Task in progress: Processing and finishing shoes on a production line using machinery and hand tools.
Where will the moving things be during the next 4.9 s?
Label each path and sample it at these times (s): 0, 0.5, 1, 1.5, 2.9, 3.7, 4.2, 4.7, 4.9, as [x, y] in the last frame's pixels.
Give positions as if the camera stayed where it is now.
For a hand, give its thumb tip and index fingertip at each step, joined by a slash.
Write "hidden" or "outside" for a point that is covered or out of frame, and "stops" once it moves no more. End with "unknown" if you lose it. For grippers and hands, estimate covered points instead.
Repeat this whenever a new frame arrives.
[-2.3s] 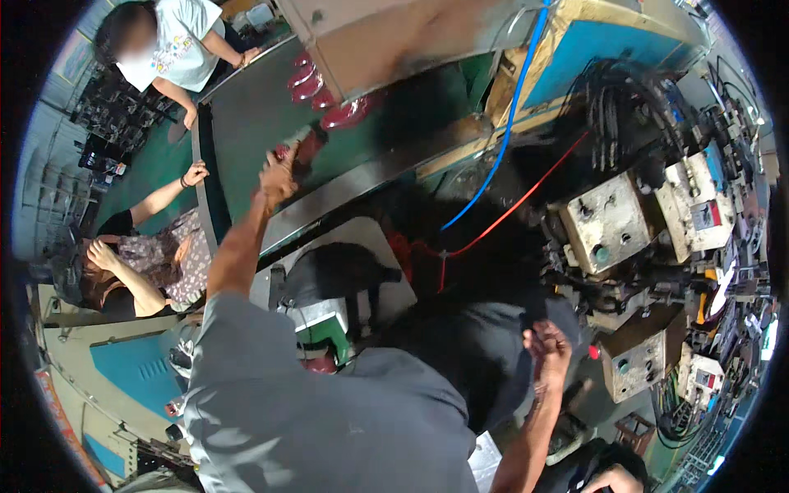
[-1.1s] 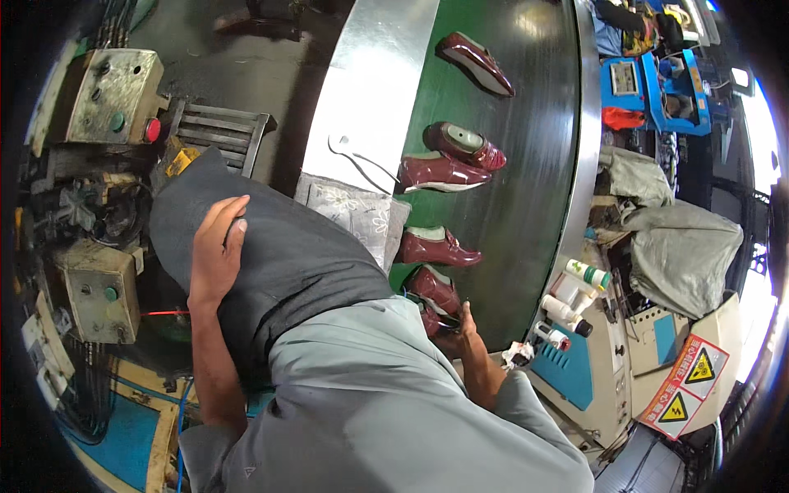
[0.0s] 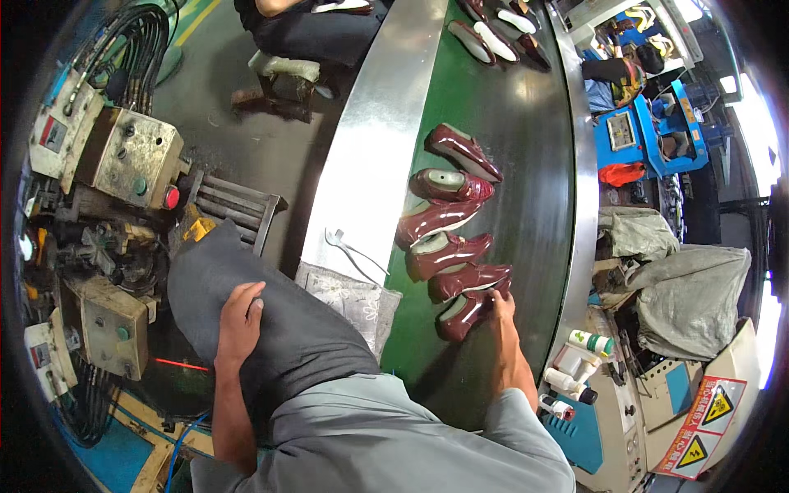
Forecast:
burgundy patent loafer on a last: [470, 313] [481, 305] [233, 305] [237, 335] [233, 336] [251, 340] [256, 339] [251, 344] [249, 344]
left hand: [258, 304]/[262, 286] [287, 304]/[289, 286] [208, 274]/[196, 250] [196, 321]/[184, 303] [172, 317]/[189, 284] [202, 312]/[213, 283] [225, 315]/[206, 288] [210, 309]/[211, 286] [208, 311]/[212, 284]
right hand: [489, 289]/[495, 285] [490, 295]/[491, 277] [281, 330]/[248, 312] [226, 326]/[205, 285] [189, 279]/[188, 278] [212, 299]/[210, 296] [214, 288]/[211, 293] [210, 295]/[208, 302] [207, 288]/[205, 301]

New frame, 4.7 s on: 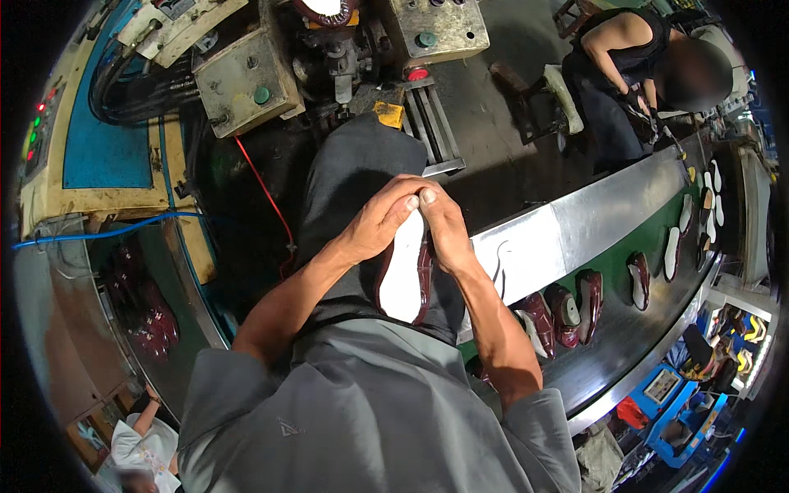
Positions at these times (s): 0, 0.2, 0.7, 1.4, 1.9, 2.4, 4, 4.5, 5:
burgundy patent loafer on a last: [404, 259] [406, 257] [410, 259] [407, 259] [409, 260] [410, 256] [426, 166] outside outside
burgundy patent loafer on a last: [324, 10] [324, 10] [324, 10] [324, 10] [324, 10] [324, 10] [324, 10] [285, 27] [263, 158]
left hand: [416, 201]/[433, 187] [415, 201]/[436, 188] [420, 216]/[431, 201] [415, 204]/[439, 196] [419, 213]/[440, 193] [418, 209]/[439, 186] [318, 92]/[309, 84] [266, 14]/outside [219, 145]/[270, 136]
right hand: [425, 191]/[402, 187] [432, 186]/[404, 184] [441, 193]/[408, 184] [426, 197]/[408, 182] [424, 215]/[415, 191] [419, 218]/[411, 190] [432, 245]/[417, 205] [348, 30]/outside [321, 26]/outside

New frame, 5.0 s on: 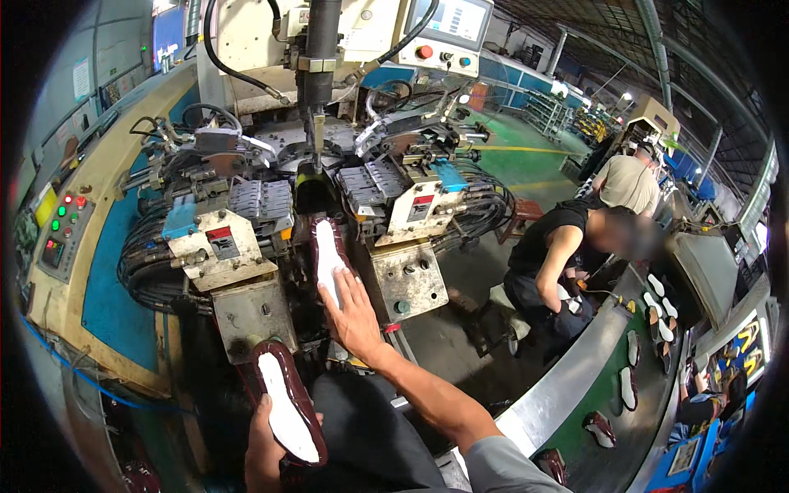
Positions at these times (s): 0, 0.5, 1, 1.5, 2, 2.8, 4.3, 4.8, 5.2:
burgundy patent loafer on a last: [328, 259] [319, 211] [311, 205] [321, 211] stops
burgundy patent loafer on a last: [287, 402] [323, 385] [321, 381] [295, 442] outside outside stops
burgundy patent loafer on a last: hidden hidden hidden hidden outside outside [337, 442] [379, 441] [378, 453]
left hand: [261, 391]/[296, 389] [310, 382]/[307, 363] [305, 374]/[320, 358] [289, 443]/[278, 419] outside outside [304, 421]/[293, 403] [378, 476]/[368, 426] [388, 472]/[380, 441]
right hand: [334, 309]/[323, 281] [323, 242]/[313, 218] [313, 227]/[304, 202] [259, 398]/[268, 385] [312, 420]/[310, 417] [341, 411]/[340, 408] [355, 474]/[352, 427] [382, 459]/[402, 416] [378, 461]/[389, 425]

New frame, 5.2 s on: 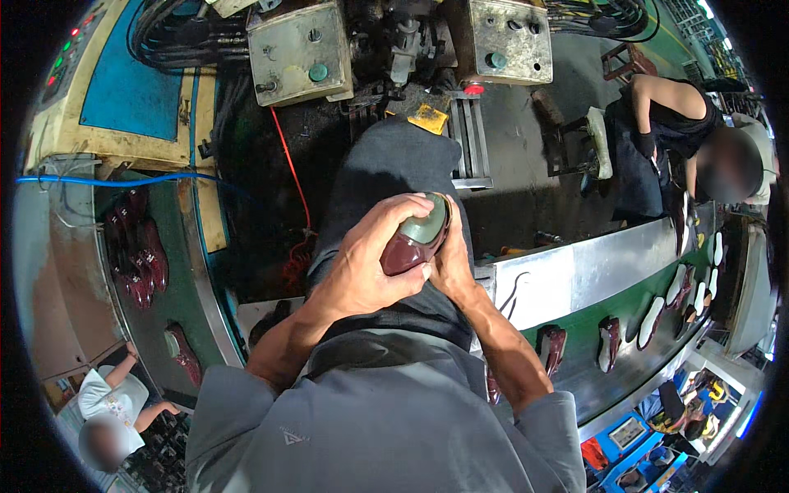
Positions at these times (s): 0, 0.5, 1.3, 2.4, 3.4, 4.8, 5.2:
burgundy patent loafer on a last: [415, 237] [422, 232] [423, 256] [429, 268] stops
left hand: [421, 269]/[427, 212] [433, 228]/[425, 156] [403, 181]/[440, 181] [435, 209]/[459, 203] [438, 228]/[449, 195] [454, 217]/[471, 193] [450, 211]/[465, 187]
right hand: [413, 248]/[442, 200] [416, 282]/[436, 221] [460, 203]/[442, 179] [441, 216]/[434, 202] [446, 209]/[433, 201] [463, 218]/[443, 198] [460, 220]/[444, 195]

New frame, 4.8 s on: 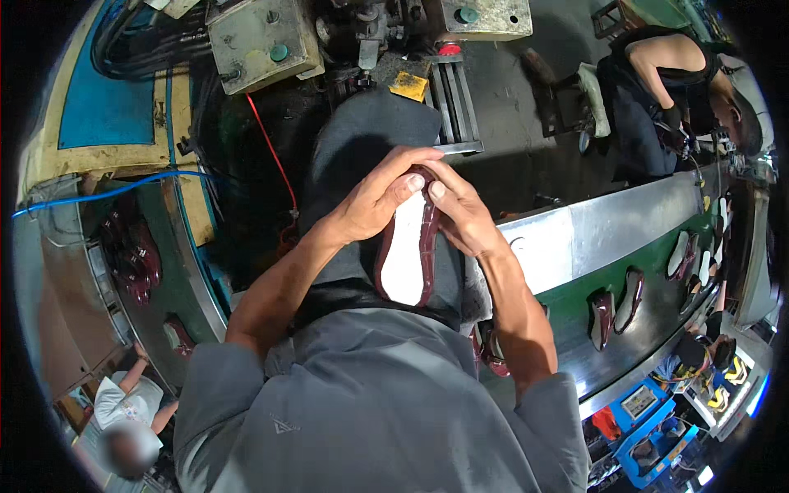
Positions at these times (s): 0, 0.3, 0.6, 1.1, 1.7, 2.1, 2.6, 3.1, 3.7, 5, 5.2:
burgundy patent loafer on a last: outside outside outside outside outside outside outside [179, 20] outside [163, 333] [181, 316]
burgundy patent loafer on a last: [408, 239] [406, 238] [408, 236] [407, 232] [402, 190] [485, 67] outside outside hidden hidden hidden
left hand: [418, 183]/[437, 155] [415, 176]/[431, 149] [413, 173]/[426, 144] [412, 189]/[415, 148] [389, 134]/[398, 129] outside [187, 31]/[261, 9] [237, 54]/[258, 34] [245, 30]/[317, 24] [191, 293]/[186, 282] [235, 204]/[235, 193]
right hand: [431, 183]/[410, 163] [429, 185]/[411, 160] [427, 185]/[415, 157] [418, 198]/[427, 164] [417, 262]/[389, 233] [472, 146]/[459, 87] outside outside outside [555, 228]/[556, 225] [537, 378]/[544, 374]

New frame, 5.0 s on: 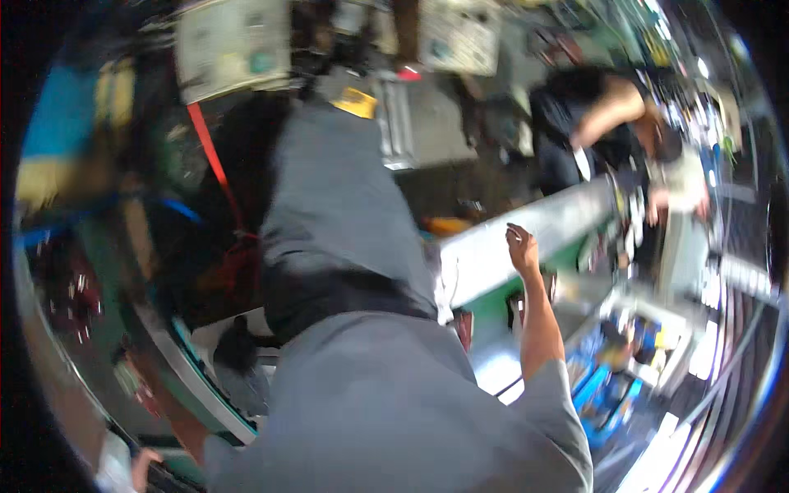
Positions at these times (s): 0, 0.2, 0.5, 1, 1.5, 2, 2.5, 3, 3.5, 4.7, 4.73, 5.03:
burgundy patent loafer on a last: hidden hidden hidden [356, 414] [411, 356] [471, 325] [460, 331] [450, 218] [393, 238] [410, 267] stops
burgundy patent loafer on a last: [138, 382] [172, 384] stops
left hand: [153, 330]/[145, 318] [201, 230]/[199, 218] [335, 145]/[343, 126] [340, 199]/[349, 189] [362, 216]/[369, 208] [375, 232]/[385, 221] [465, 275]/[480, 259] [426, 250]/[469, 211] [412, 248]/[405, 180] [423, 212]/[432, 211] [423, 210]/[431, 210] [415, 208]/[440, 210]
right hand: [505, 237]/[504, 233] [496, 363]/[500, 359] [370, 413]/[379, 410] [381, 431]/[373, 428] [433, 368]/[416, 356] [468, 346]/[489, 340] [452, 337]/[462, 329] [420, 241]/[468, 200] [387, 276]/[411, 215] [418, 218]/[406, 202] [415, 218]/[405, 202] [423, 219]/[412, 204]

